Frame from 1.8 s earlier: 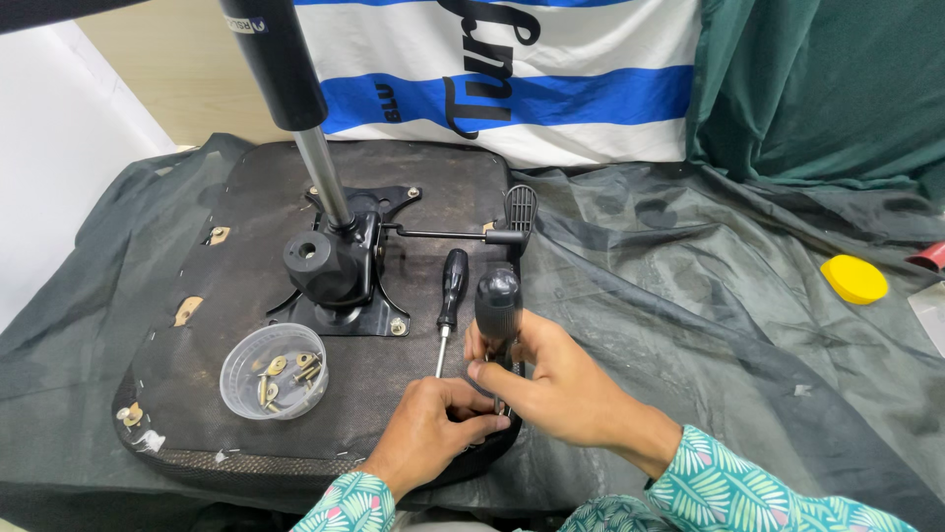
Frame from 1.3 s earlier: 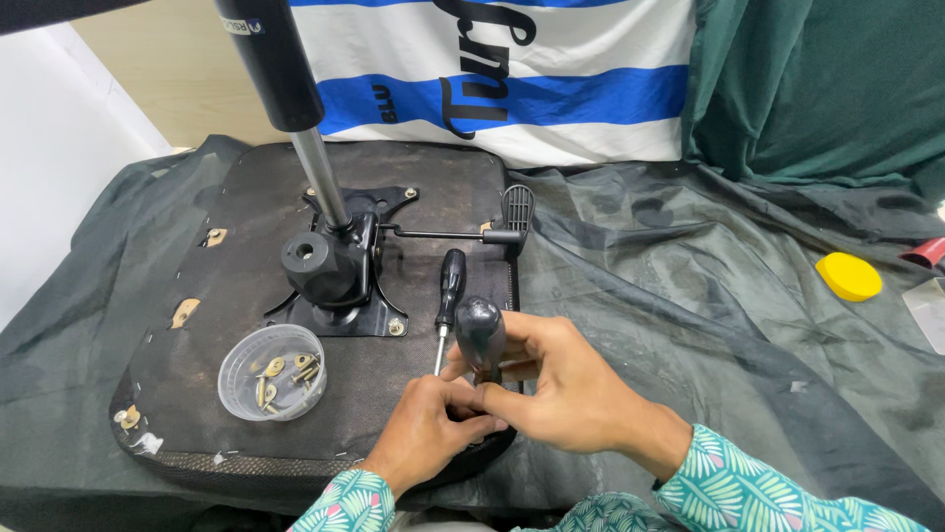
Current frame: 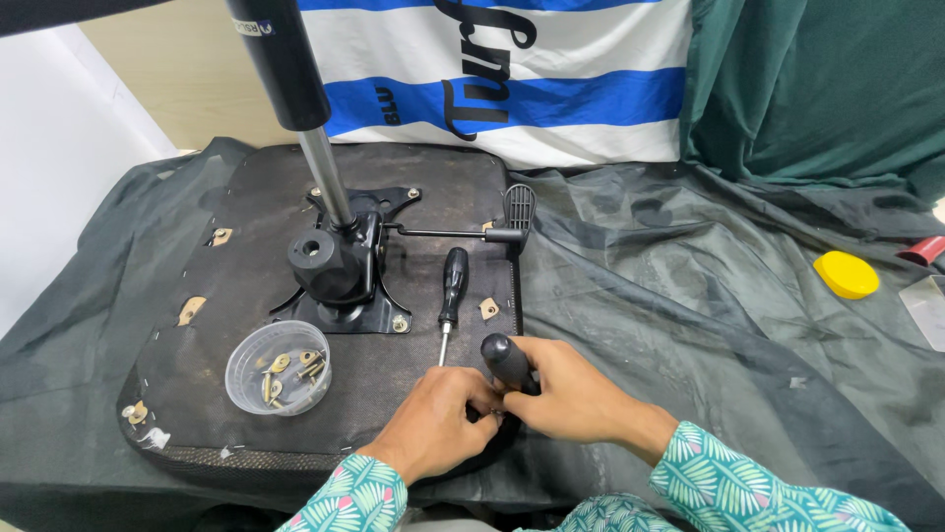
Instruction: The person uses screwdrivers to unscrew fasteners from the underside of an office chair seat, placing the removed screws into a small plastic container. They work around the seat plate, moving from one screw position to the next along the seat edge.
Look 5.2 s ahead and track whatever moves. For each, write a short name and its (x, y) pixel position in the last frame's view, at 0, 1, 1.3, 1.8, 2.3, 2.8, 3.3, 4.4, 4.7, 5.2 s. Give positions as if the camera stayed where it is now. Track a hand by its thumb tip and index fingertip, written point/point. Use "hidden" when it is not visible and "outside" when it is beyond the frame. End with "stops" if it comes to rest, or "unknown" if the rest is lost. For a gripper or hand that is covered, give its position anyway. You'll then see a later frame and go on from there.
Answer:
shorter black-handled screwdriver: (511, 369) (502, 337) (501, 338) (505, 336) (515, 330) (538, 331) (505, 327) (96, 346) (62, 330) (47, 327)
left hand: (495, 417)/(497, 407) (503, 412)/(496, 403) (508, 419)/(497, 409) (504, 422)/(496, 409) (504, 420)/(492, 412) (503, 423)/(493, 411) (498, 425)/(482, 419) (209, 407)/(215, 396) (166, 412)/(169, 384) (153, 404)/(155, 380)
right hand: (508, 401)/(506, 386) (492, 380)/(480, 354) (495, 381)/(480, 357) (488, 378)/(488, 338) (492, 383)/(479, 335) (515, 381)/(499, 331) (474, 369)/(475, 317) (44, 390)/(53, 320) (7, 377)/(36, 311) outside/(26, 308)

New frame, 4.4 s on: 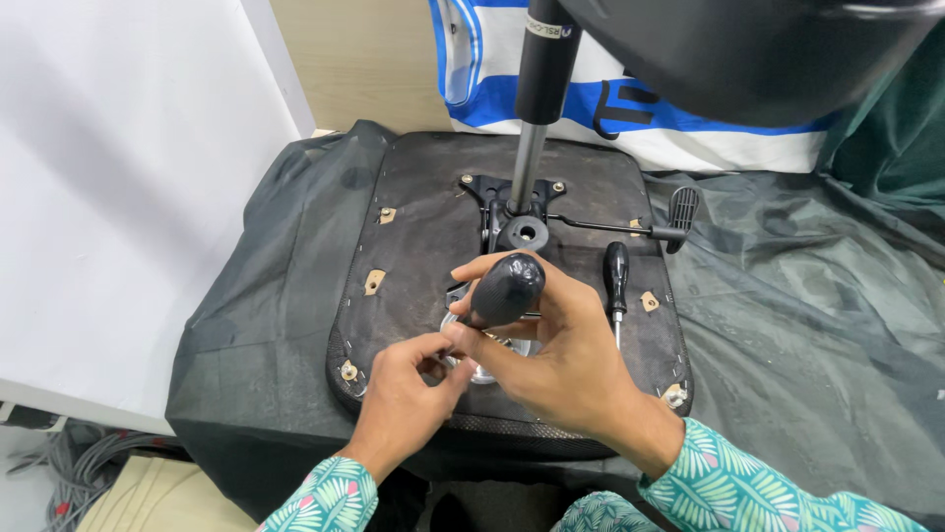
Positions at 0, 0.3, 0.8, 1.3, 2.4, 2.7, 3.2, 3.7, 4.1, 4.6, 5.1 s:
shorter black-handled screwdriver: (498, 300) (442, 284) (402, 280) (375, 279) (376, 303) (341, 289) (351, 287) (405, 235) (376, 341) (384, 345) (417, 282)
left hand: (472, 364)/(465, 355) (412, 366)/(406, 341) (387, 359)/(380, 337) (385, 357)/(372, 347) (384, 364)/(385, 359) (386, 365)/(393, 350) (387, 368)/(383, 358) (395, 366)/(390, 337) (383, 371)/(378, 356) (381, 374)/(377, 350) (408, 329)/(388, 297)
right hand: (454, 334)/(457, 275) (404, 320)/(413, 266) (369, 313)/(378, 262) (361, 313)/(368, 279) (352, 335)/(368, 312) (349, 325)/(345, 298) (343, 321)/(353, 291) (382, 263)/(381, 248) (385, 361)/(386, 344) (384, 369)/(387, 354) (392, 289)/(403, 290)

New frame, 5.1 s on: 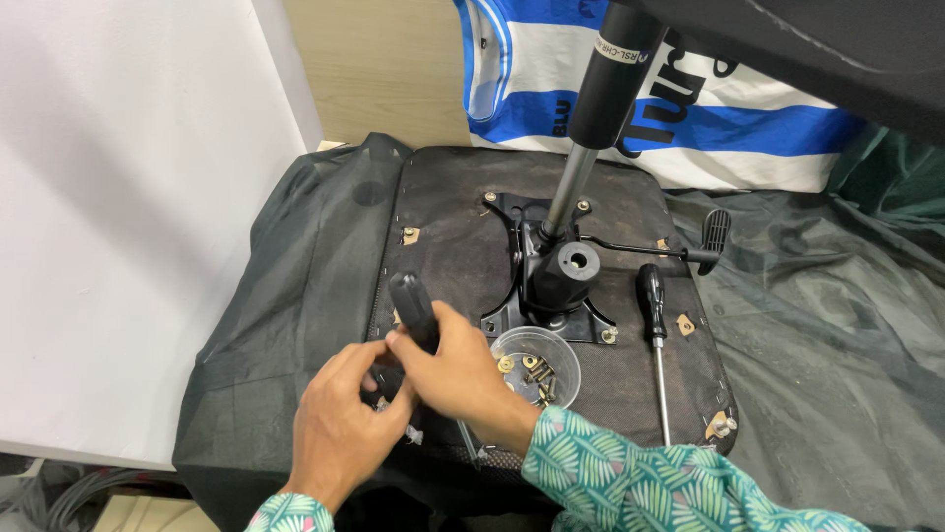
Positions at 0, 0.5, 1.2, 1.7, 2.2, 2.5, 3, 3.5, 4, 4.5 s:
shorter black-handled screwdriver: (422, 328) (456, 323) (467, 326) stops
longer black-handled screwdriver: (656, 337) (656, 337) (656, 337) (656, 337) (656, 337) (656, 337) (677, 325) (675, 345) (607, 349) (501, 356)
left hand: (414, 379)/(392, 345) (462, 323)/(447, 336) (477, 309)/(444, 314) (580, 325)/(561, 326) (647, 365)/(624, 350) (647, 390)/(629, 376) (640, 405)/(622, 381) (642, 392)/(626, 373) (511, 398)/(505, 372) (399, 439)/(414, 372)
right hand: (396, 338)/(407, 337) (438, 292)/(433, 313) (509, 284)/(493, 286) (608, 300)/(583, 303) (642, 329)/(629, 335) (629, 333)/(635, 327) (629, 323)/(643, 332) (650, 321)/(642, 339) (624, 311)/(610, 317) (538, 311)/(542, 301)

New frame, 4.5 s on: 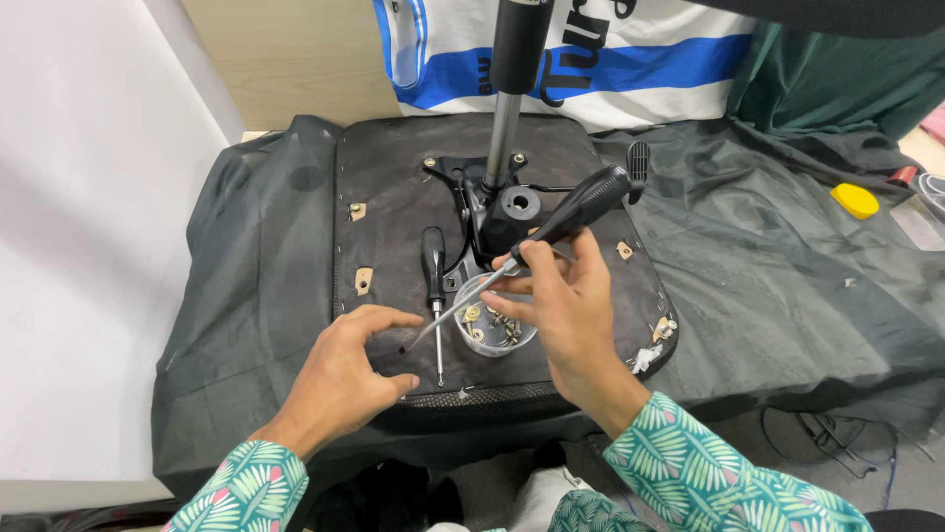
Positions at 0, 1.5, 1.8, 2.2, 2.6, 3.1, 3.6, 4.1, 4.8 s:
longer black-handled screwdriver: (517, 257) (339, 263) (351, 264) (332, 270) (389, 262) (357, 264) (355, 267) (341, 272) (378, 293)
left hand: (411, 382)/(417, 320) (386, 367)/(380, 359) (387, 366)/(376, 360) (387, 368)/(376, 369) (387, 365)/(377, 363) (387, 369)/(379, 362) (384, 368)/(375, 366) (381, 370)/(375, 371) (383, 369)/(378, 361)
right hand: (530, 243)/(532, 236) (326, 301)/(345, 276) (344, 308)/(343, 284) (319, 312)/(340, 289) (363, 295)/(353, 282) (334, 302)/(343, 267) (339, 313)/(337, 291) (333, 315)/(340, 280) (362, 320)/(351, 297)

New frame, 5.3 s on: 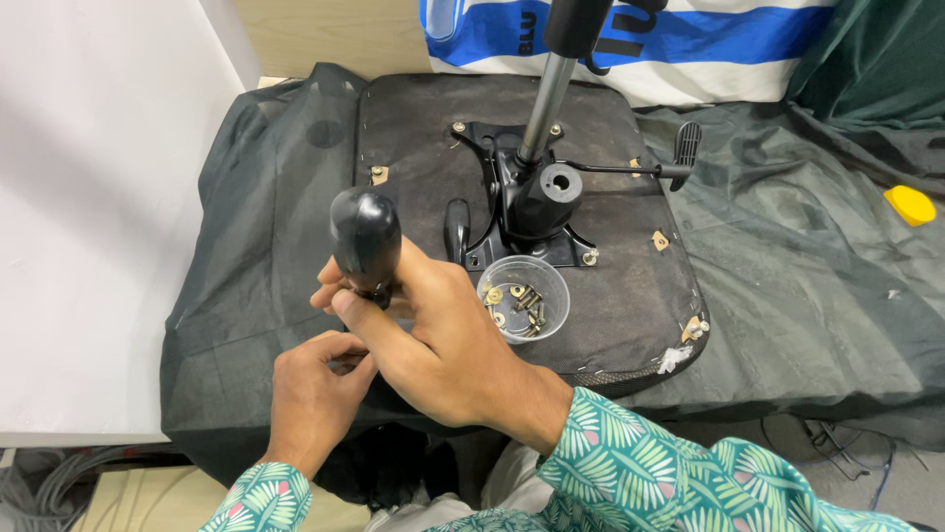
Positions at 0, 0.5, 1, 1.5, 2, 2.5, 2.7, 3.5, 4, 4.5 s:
longer black-handled screwdriver: (374, 275) (379, 257) (357, 263) (388, 302) (383, 331) (389, 330) (387, 328) (391, 318) (399, 234) (397, 229)
right hand: (350, 304)/(332, 275) (366, 291)/(350, 262) (344, 303)/(315, 228) (377, 326)/(382, 323) (367, 353)/(394, 347) (368, 355)/(391, 350) (369, 361)/(394, 346) (374, 339)/(376, 333) (373, 240)/(375, 217) (378, 235)/(382, 193)

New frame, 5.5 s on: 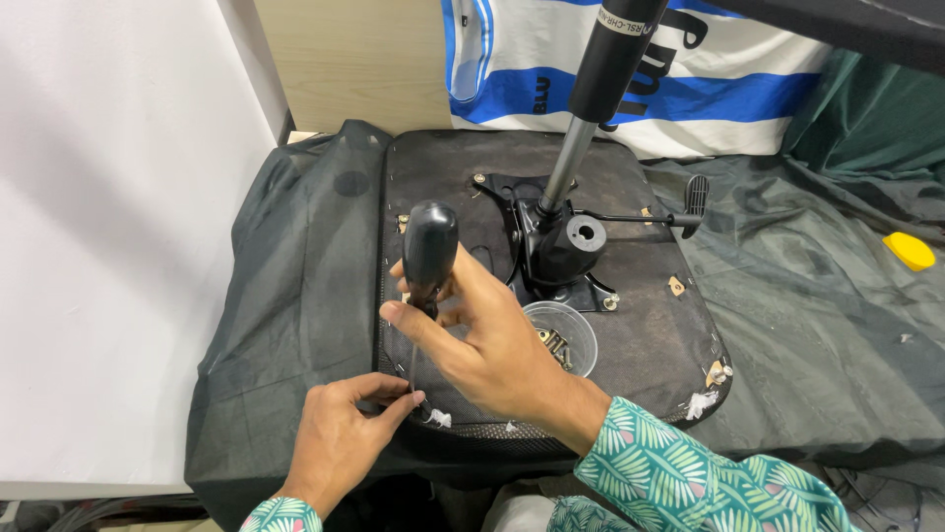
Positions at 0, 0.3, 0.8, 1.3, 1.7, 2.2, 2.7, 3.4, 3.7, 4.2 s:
longer black-handled screwdriver: (424, 293) (391, 304) (392, 310) (392, 303) (412, 301) (414, 313) (407, 301) (398, 308) (418, 310) (405, 311)
right hand: (393, 316)/(399, 274) (378, 343)/(383, 298) (363, 345)/(411, 311) (387, 336)/(364, 282) (383, 330)/(386, 308) (383, 344)/(402, 308) (390, 338)/(373, 276) (376, 343)/(383, 311) (397, 336)/(396, 303) (390, 346)/(394, 313)

